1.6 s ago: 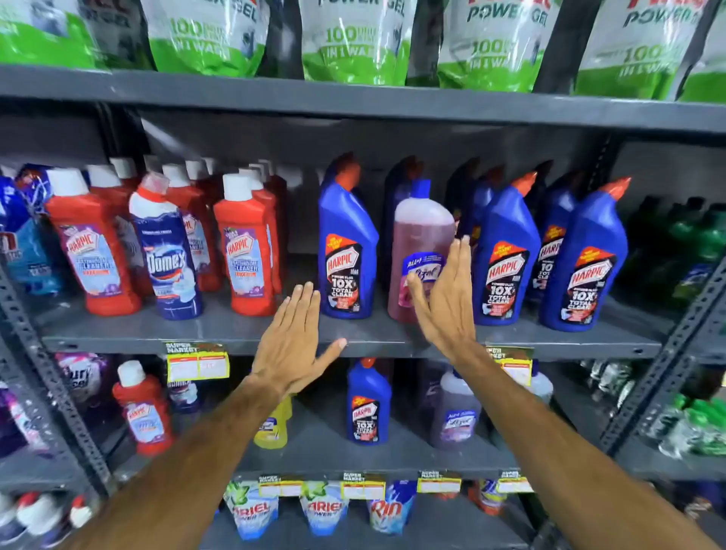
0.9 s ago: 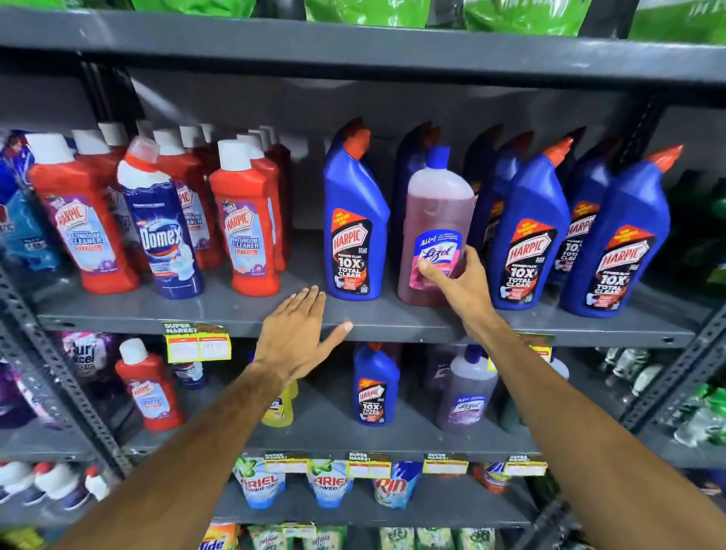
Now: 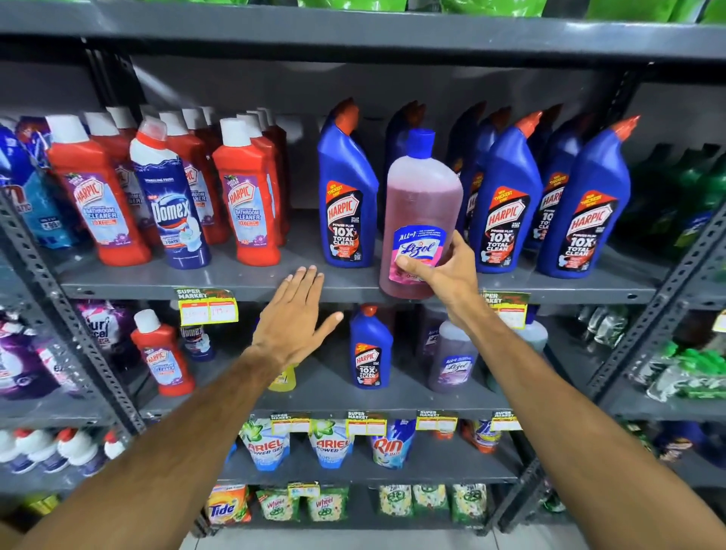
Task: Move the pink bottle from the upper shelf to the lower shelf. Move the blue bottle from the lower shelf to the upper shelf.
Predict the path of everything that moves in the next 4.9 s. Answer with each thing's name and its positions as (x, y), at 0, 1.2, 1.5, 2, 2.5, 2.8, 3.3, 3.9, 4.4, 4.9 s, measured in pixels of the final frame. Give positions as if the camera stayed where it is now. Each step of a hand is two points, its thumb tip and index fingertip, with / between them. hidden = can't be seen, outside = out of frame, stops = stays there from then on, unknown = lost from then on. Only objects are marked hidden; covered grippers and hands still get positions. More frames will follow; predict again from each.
pink Lizol bottle: (419, 221) (422, 362) (420, 360) (414, 350) stops
blue Harpic bottle: (370, 348) (370, 348) (370, 348) (370, 348) (370, 348) (365, 341) (360, 344) (366, 356) (366, 346) (389, 208)
left hand: (338, 314)/(315, 274) (349, 408)/(331, 372) (352, 406)/(334, 372) (348, 409)/(328, 381) (347, 410)/(328, 385) (347, 408)/(329, 384) (346, 408)/(329, 385) (341, 404)/(322, 374) (333, 381)/(323, 340) (322, 290)/(295, 247)
right hand: (397, 263)/(424, 238) (400, 391)/(430, 375) (399, 383)/(431, 369) (396, 375)/(425, 367) (395, 380)/(431, 369) (366, 361)/(388, 336) (343, 350)/(368, 324) (355, 367)/(374, 342) (351, 366)/(377, 323) (370, 231)/(400, 181)

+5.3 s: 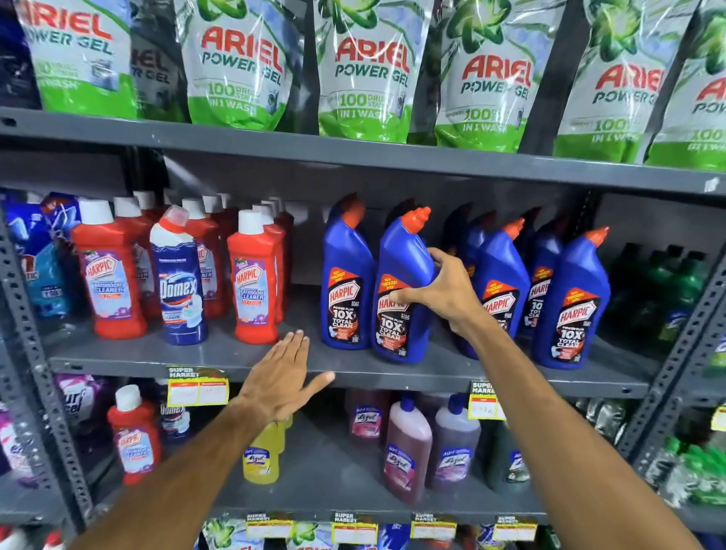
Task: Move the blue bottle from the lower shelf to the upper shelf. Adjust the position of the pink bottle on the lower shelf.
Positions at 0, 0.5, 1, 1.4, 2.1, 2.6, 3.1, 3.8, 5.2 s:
pink Lizol bottle: (406, 449) (406, 449) (406, 449) (406, 449) (406, 449) (406, 449) (406, 449) (406, 442) (369, 434)
blue Harpic bottle: (403, 288) (403, 289) (403, 289) (406, 289) (409, 290) (408, 289) (419, 300) stops
left hand: (330, 374)/(303, 333) (329, 372)/(305, 336) (328, 371)/(305, 337) (330, 372)/(305, 337) (329, 371)/(304, 337) (330, 372)/(305, 338) (329, 414)/(306, 368) (328, 525)/(312, 483) (335, 512)/(315, 477)
right hand: (390, 302)/(409, 263) (393, 297)/(404, 265) (394, 334)/(412, 312) (402, 329)/(415, 307) (406, 330)/(419, 307) (406, 331)/(423, 304) (427, 384)/(442, 363) (402, 467)/(429, 448) (366, 487)/(377, 459)

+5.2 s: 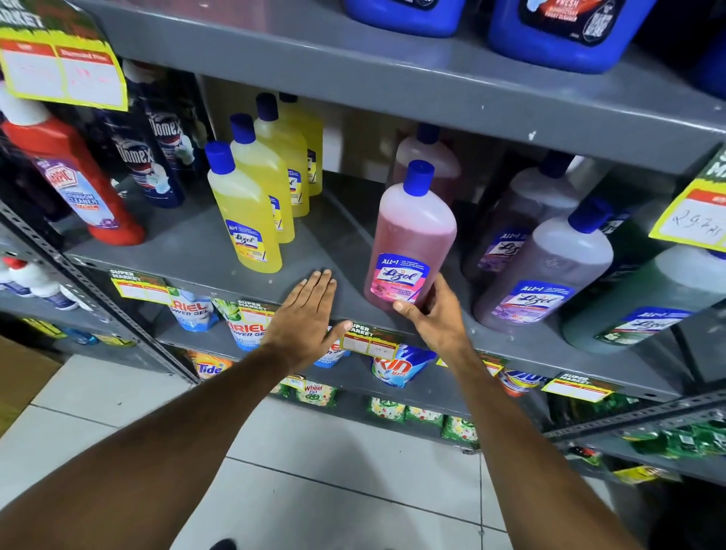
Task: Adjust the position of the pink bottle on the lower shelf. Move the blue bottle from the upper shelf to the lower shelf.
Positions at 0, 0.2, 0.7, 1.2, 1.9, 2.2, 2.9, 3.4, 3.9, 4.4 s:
pink Lizol bottle: (410, 240) (411, 241) (411, 241) (416, 255) stops
dark blue Domex bottle: outside outside outside outside outside outside outside outside outside (43, 45)
left hand: (347, 321)/(328, 278) (347, 321)/(329, 279) (347, 322)/(329, 279) (333, 325)/(312, 271) outside outside outside outside outside outside
right hand: (392, 304)/(414, 275) (393, 304)/(414, 276) (392, 305)/(414, 276) (411, 310)/(467, 278) (1, 7)/outside outside outside outside outside outside

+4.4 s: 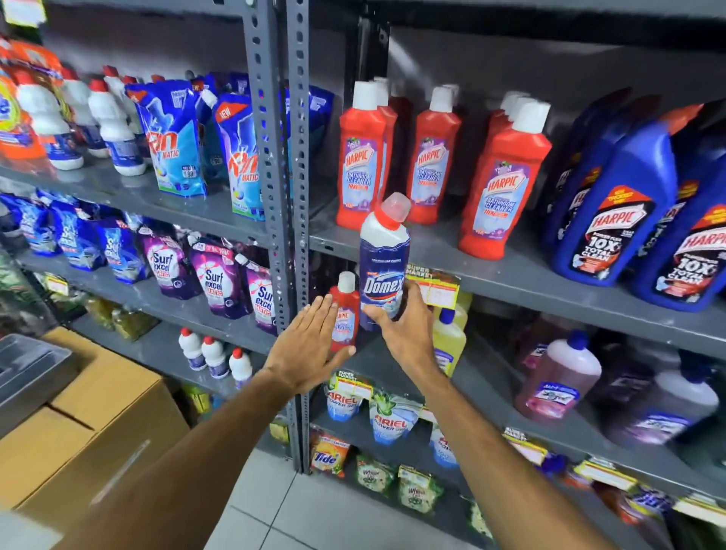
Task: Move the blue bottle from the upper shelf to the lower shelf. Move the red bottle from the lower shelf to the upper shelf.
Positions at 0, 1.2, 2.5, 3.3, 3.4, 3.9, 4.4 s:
dark blue Domex bottle: (383, 264) (395, 316) stops
red Harpic bottle: (344, 314) (344, 314) (344, 314) (349, 328) (353, 334) (378, 279) (414, 187)
left hand: (353, 346)/(332, 300) (364, 389)/(354, 359) (353, 388)/(339, 357) (345, 384)/(326, 353) (343, 385)/(323, 351) (342, 340)/(318, 304) (363, 259)/(337, 213)
right hand: (366, 310)/(392, 288) (381, 340)/(401, 331) (347, 341)/(364, 327) (342, 359)/(352, 341) (344, 366)/(355, 348) (358, 319)/(375, 300) (389, 225)/(410, 204)

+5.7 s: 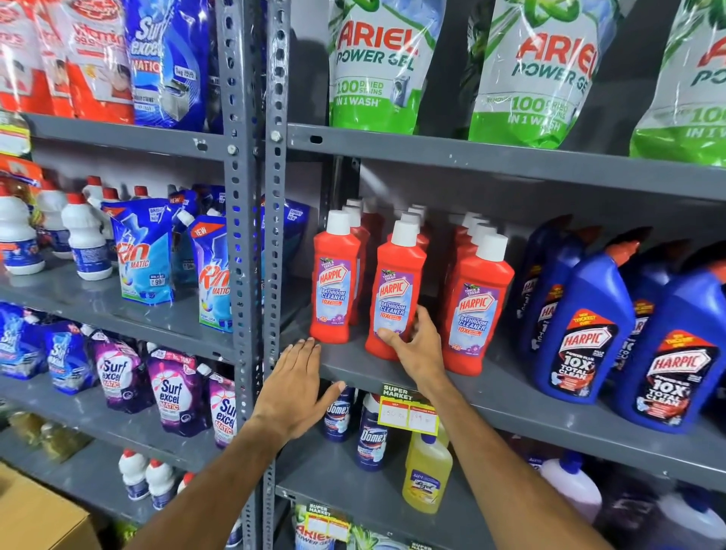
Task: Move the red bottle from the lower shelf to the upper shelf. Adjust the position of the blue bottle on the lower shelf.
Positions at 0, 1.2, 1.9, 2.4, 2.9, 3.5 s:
dark blue Domex bottle: (372, 432) (372, 432) (372, 432) (377, 422) (354, 427) (330, 420)
red Harpic bottle: (395, 293) (402, 305) stops
left hand: (340, 380)/(314, 339) (332, 473)/(307, 419) (329, 517)/(310, 472) (325, 513)/(306, 473) (318, 520)/(300, 478) (313, 519)/(294, 478)
right hand: (378, 333)/(400, 309) (386, 391)/(394, 384) (359, 468)/(377, 445) (360, 450)/(386, 432) (336, 459)/(358, 441) (312, 454)/(337, 440)

